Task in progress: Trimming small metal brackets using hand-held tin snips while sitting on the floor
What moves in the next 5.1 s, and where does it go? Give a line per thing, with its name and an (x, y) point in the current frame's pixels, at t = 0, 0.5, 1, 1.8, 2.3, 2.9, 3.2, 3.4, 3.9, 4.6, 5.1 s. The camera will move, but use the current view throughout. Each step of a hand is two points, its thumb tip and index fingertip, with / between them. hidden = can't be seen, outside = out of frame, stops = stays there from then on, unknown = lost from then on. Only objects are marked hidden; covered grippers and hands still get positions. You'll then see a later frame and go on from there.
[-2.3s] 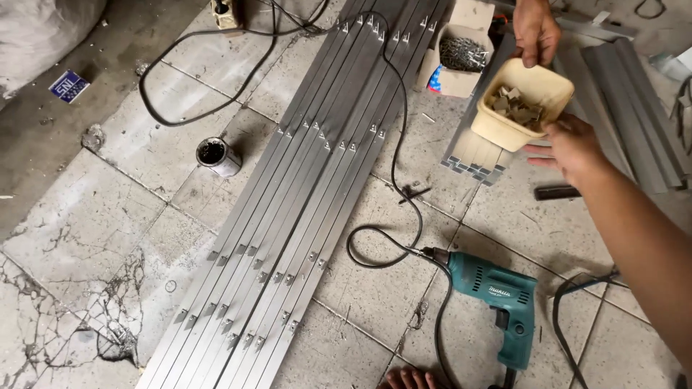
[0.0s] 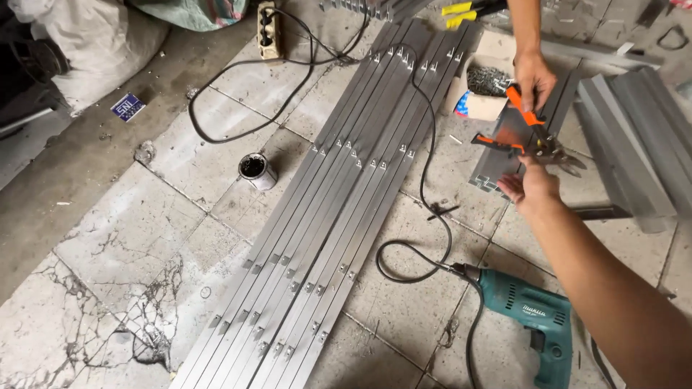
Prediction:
orange-handled tin snips: (535, 140) (526, 127) (481, 146) (332, 305) outside outside outside outside outside outside outside
right hand: (526, 153)/(527, 166) (484, 139)/(499, 128) (463, 171)/(460, 170) outside/(381, 388) outside outside/(309, 386) outside outside outside outside outside

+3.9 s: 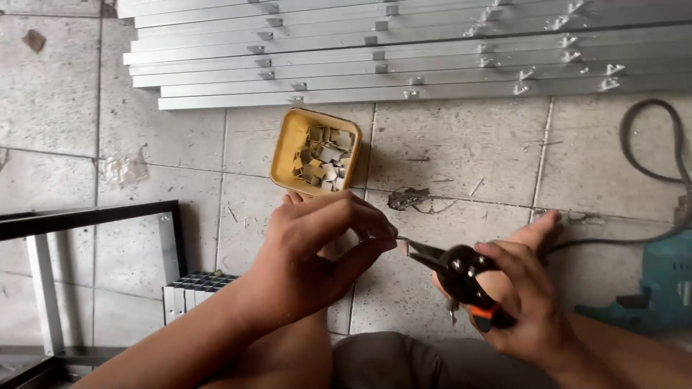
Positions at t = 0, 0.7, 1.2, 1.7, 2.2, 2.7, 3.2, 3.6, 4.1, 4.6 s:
orange-handled tin snips: (465, 276) (454, 281) (447, 279) (534, 206) (543, 187) (537, 190) (546, 191) (589, 268) (508, 278) (493, 275)
small metal angle bracket: (400, 244) (349, 286) (359, 279) (221, 180) (271, 241) (276, 229) (267, 234) (338, 344) (451, 282) (414, 264)
left hand: (387, 248)/(381, 239) (327, 287)/(318, 283) (349, 275)/(338, 272) (196, 185)/(202, 173) (261, 240)/(259, 237) (277, 230)/(270, 230) (265, 228)/(256, 224) (315, 329)/(321, 332) (451, 294)/(455, 279) (409, 266)/(402, 257)
right hand: (473, 310)/(480, 248) (480, 307)/(468, 260) (468, 301)/(457, 245) (514, 245)/(529, 195) (520, 234)/(531, 215) (515, 238)/(526, 219) (520, 240)/(532, 221) (538, 312)/(564, 249) (520, 325)/(528, 259) (517, 313)/(504, 251)

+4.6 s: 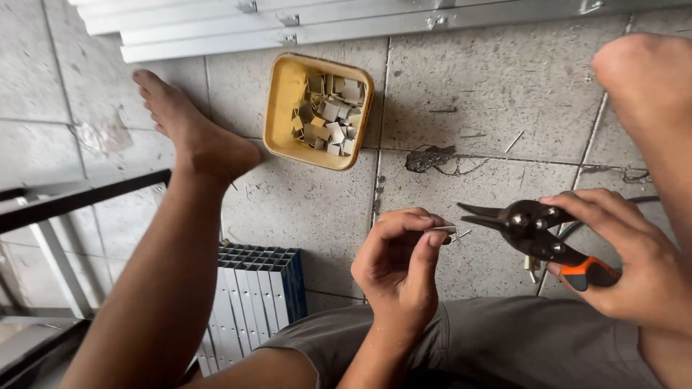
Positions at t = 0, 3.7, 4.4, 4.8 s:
orange-handled tin snips: (534, 232) (580, 212) (543, 268) (541, 274)
small metal angle bracket: (444, 231) (513, 131) stops
small metal angle bracket: hidden (468, 237) (458, 265) (460, 270)
left hand: (440, 235)/(430, 225) (471, 247)/(463, 229) (453, 266)/(448, 256) (460, 276)/(441, 262)
right hand: (561, 273)/(550, 204) (667, 278)/(665, 193) (577, 303)/(549, 233) (582, 297)/(553, 240)

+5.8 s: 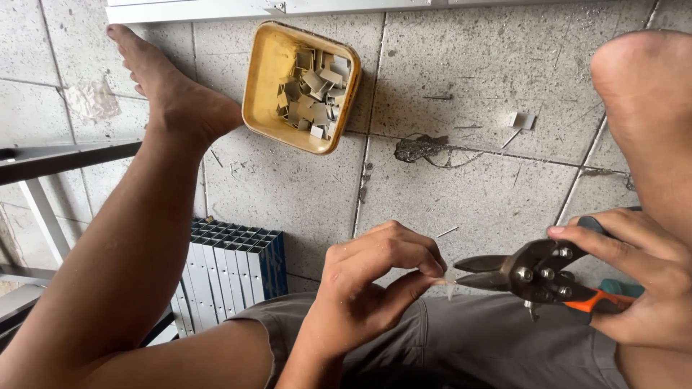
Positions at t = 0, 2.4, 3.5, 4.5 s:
orange-handled tin snips: (543, 274) (665, 115) (567, 257) (551, 252)
small metal angle bracket: (446, 285) (498, 113) stops
small metal angle bracket: hidden (437, 195) (489, 234) (478, 234)
left hand: (442, 279)/(433, 273) (438, 197)/(429, 175) (489, 237)/(485, 204) (475, 239)/(484, 206)
right hand: (568, 295)/(554, 231) (623, 196)/(631, 187) (604, 297)/(600, 218) (606, 276)/(585, 219)

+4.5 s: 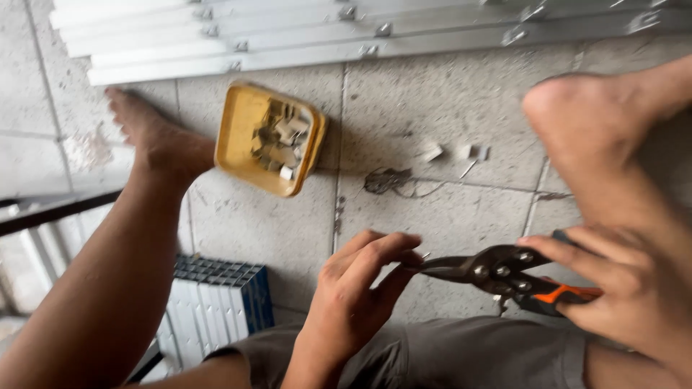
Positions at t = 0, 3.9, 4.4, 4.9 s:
orange-handled tin snips: (504, 273) hidden outside outside
small metal angle bracket: (415, 263) (383, 11) (440, 142) (432, 171)
left hand: (416, 266)/(416, 238) (349, 12)/outside (452, 150)/(453, 121) (442, 164)/(433, 140)

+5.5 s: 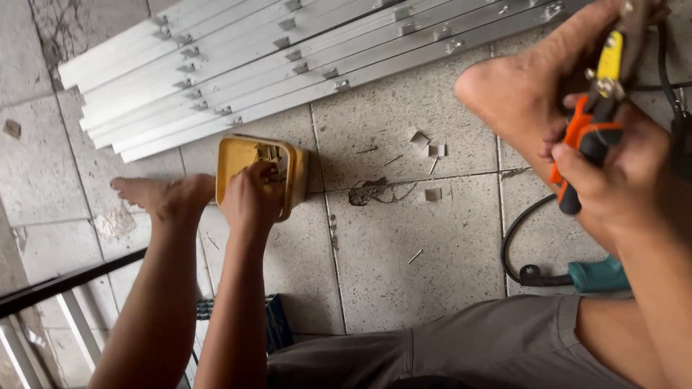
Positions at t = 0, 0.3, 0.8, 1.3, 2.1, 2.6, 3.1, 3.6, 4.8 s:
orange-handled tin snips: (601, 97) (580, 215) (545, 253) (486, 248) (455, 255) (441, 263) (450, 273) (449, 275) (503, 205)
small metal angle bracket: hidden (275, 173) (294, 267) (280, 233) (332, 232) (359, 270) (361, 298) (366, 302) (405, 200)
left hand: (282, 188)/(269, 169) (278, 174)/(267, 165) (295, 279)/(294, 265) (285, 242)/(264, 227) (320, 237)/(350, 246) (353, 274)/(349, 289) (356, 296)/(343, 295) (358, 300)/(347, 300) (403, 209)/(394, 219)
right hand: (558, 157)/(570, 108) (537, 263)/(547, 190) (530, 263)/(519, 210) (468, 282)/(460, 238) (459, 276)/(446, 234) (449, 290)/(432, 244) (460, 284)/(443, 253) (454, 287)/(437, 251) (482, 247)/(479, 209)

